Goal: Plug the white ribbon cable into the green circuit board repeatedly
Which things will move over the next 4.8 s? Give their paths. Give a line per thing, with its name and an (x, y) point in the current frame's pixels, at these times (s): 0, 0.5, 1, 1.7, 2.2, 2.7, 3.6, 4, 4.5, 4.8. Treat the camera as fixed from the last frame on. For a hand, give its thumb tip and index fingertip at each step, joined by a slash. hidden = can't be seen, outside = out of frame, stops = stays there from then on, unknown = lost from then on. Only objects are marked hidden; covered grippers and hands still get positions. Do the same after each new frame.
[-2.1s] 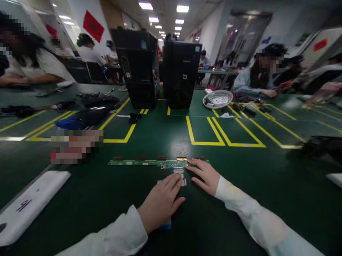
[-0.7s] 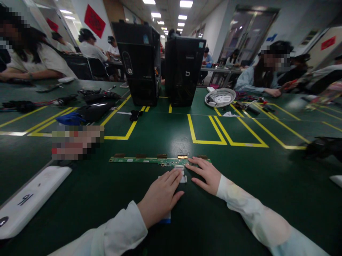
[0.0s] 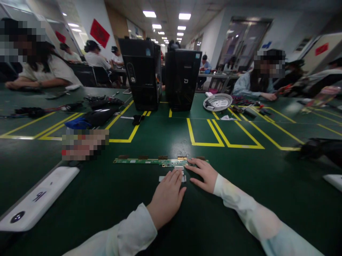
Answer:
white ribbon cable: (168, 184) (167, 187) (167, 187) (234, 209) (257, 186) (274, 169) (266, 173) (198, 184) (142, 206) (141, 208)
long green circuit board: (161, 161) (162, 164) (161, 166) (230, 188) (275, 184) (307, 182) (299, 175) stops
left hand: (185, 188)/(183, 174) (155, 186)/(156, 169) (117, 196)/(116, 182) (122, 191)/(120, 178) stops
right hand: (191, 179)/(185, 167) (191, 178)/(185, 166) (185, 182)/(178, 170) (258, 216)/(246, 196) unknown

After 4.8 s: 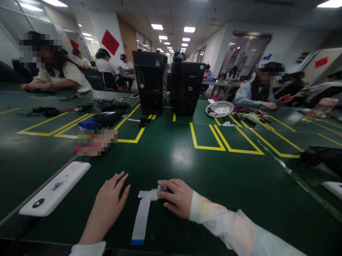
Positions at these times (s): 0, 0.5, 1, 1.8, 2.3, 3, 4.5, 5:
white ribbon cable: (146, 204) (145, 201) (145, 201) (145, 201) (145, 201) (145, 201) (163, 202) (174, 192)
long green circuit board: (293, 176) (293, 176) (290, 174) (270, 178) (203, 166) (167, 165) (169, 164) (168, 162)
left hand: (129, 186)/(127, 175) (129, 187)/(127, 175) (128, 187)/(126, 175) (129, 187)/(127, 175) (129, 187)/(126, 175) (129, 187)/(127, 175) (176, 202)/(184, 189) (188, 198)/(188, 181)
right hand: (165, 206)/(157, 194) (218, 156)/(219, 148) (274, 167)/(282, 169) (275, 187)/(266, 177) (205, 183)/(199, 170) (163, 190)/(163, 172) (196, 180)/(190, 170) (196, 181)/(190, 170)

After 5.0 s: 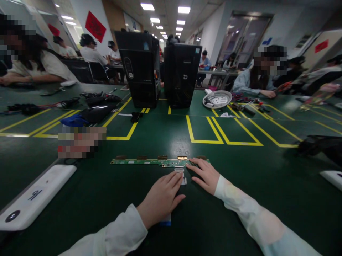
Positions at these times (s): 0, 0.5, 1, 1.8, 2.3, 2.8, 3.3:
left hand: (185, 197)/(184, 178) (185, 194)/(185, 176) (184, 191)/(184, 175) (184, 189)/(185, 174) (159, 174)/(165, 170) (113, 203)/(119, 189) (122, 192)/(125, 178)
right hand: (193, 178)/(187, 166) (193, 177)/(187, 166) (192, 179)/(187, 166) (193, 179)/(187, 167) (193, 178)/(187, 166) (193, 177)/(187, 166) (187, 183)/(179, 172)

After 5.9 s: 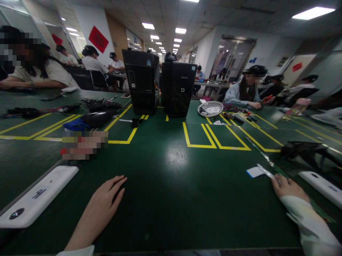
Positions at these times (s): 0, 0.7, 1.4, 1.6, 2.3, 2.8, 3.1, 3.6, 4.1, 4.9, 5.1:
white ribbon cable: (260, 171) (210, 166) (137, 199) (137, 202) stops
long green circuit board: (281, 174) (281, 174) (281, 174) (281, 174) (281, 174) (275, 168) (275, 170) (259, 173) (231, 166) (159, 162) (158, 162)
right hand: (272, 175)/(275, 177) (222, 169)/(219, 163) (154, 195)/(148, 182) (155, 200)/(148, 185) (192, 160)/(192, 149) (256, 160)/(265, 161) (256, 163)/(264, 162) (253, 181)/(251, 173) (223, 179)/(221, 167) (154, 187)/(154, 171) (156, 184)/(156, 169)

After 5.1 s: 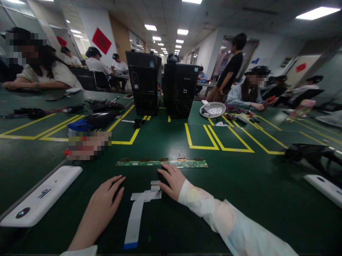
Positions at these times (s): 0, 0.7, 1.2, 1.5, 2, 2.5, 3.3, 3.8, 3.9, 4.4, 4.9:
white ribbon cable: (139, 206) (139, 206) (139, 207) (147, 204) (170, 189) stops
long green circuit board: (162, 164) (165, 164) (166, 165) (166, 165) (168, 161) (168, 159) (169, 159) (168, 161) stops
left hand: (123, 189)/(123, 178) (123, 189)/(123, 178) (144, 203)/(153, 189) (162, 204)/(169, 191) (183, 192)/(185, 179) (184, 189)/(186, 177) (180, 185)/(184, 175) (180, 180)/(183, 170) (178, 177)/(181, 166) (143, 188)/(149, 175) (125, 201)/(129, 185)
right hand: (159, 185)/(158, 171) (191, 176)/(186, 166) (189, 178)/(184, 167) (189, 178)/(184, 167) (189, 179)/(185, 168) (189, 180)/(185, 168) (190, 182)/(185, 168) (189, 181)/(185, 168) (190, 180)/(185, 168) stops

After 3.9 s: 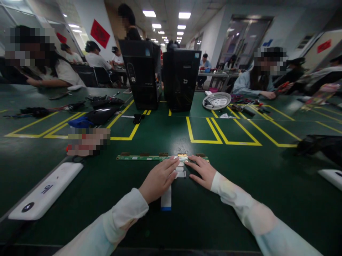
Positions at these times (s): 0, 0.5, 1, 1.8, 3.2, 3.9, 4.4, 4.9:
white ribbon cable: (168, 183) (168, 183) (168, 183) (173, 187) (262, 160) (262, 161) (220, 164) (166, 167)
long green circuit board: (162, 158) (164, 160) (163, 159) (169, 165) (279, 166) (284, 166) stops
left hand: (176, 173)/(180, 161) (142, 183)/(148, 170) (124, 196)/(128, 180) (129, 187)/(130, 175) (129, 187)/(130, 174) (130, 187)/(130, 174) (130, 187)/(130, 175) (127, 186)/(129, 175)
right hand: (190, 175)/(185, 163) (190, 174)/(185, 163) (191, 173)/(185, 163) (189, 184)/(183, 170) (276, 171)/(279, 169) (274, 165)/(276, 167) unknown

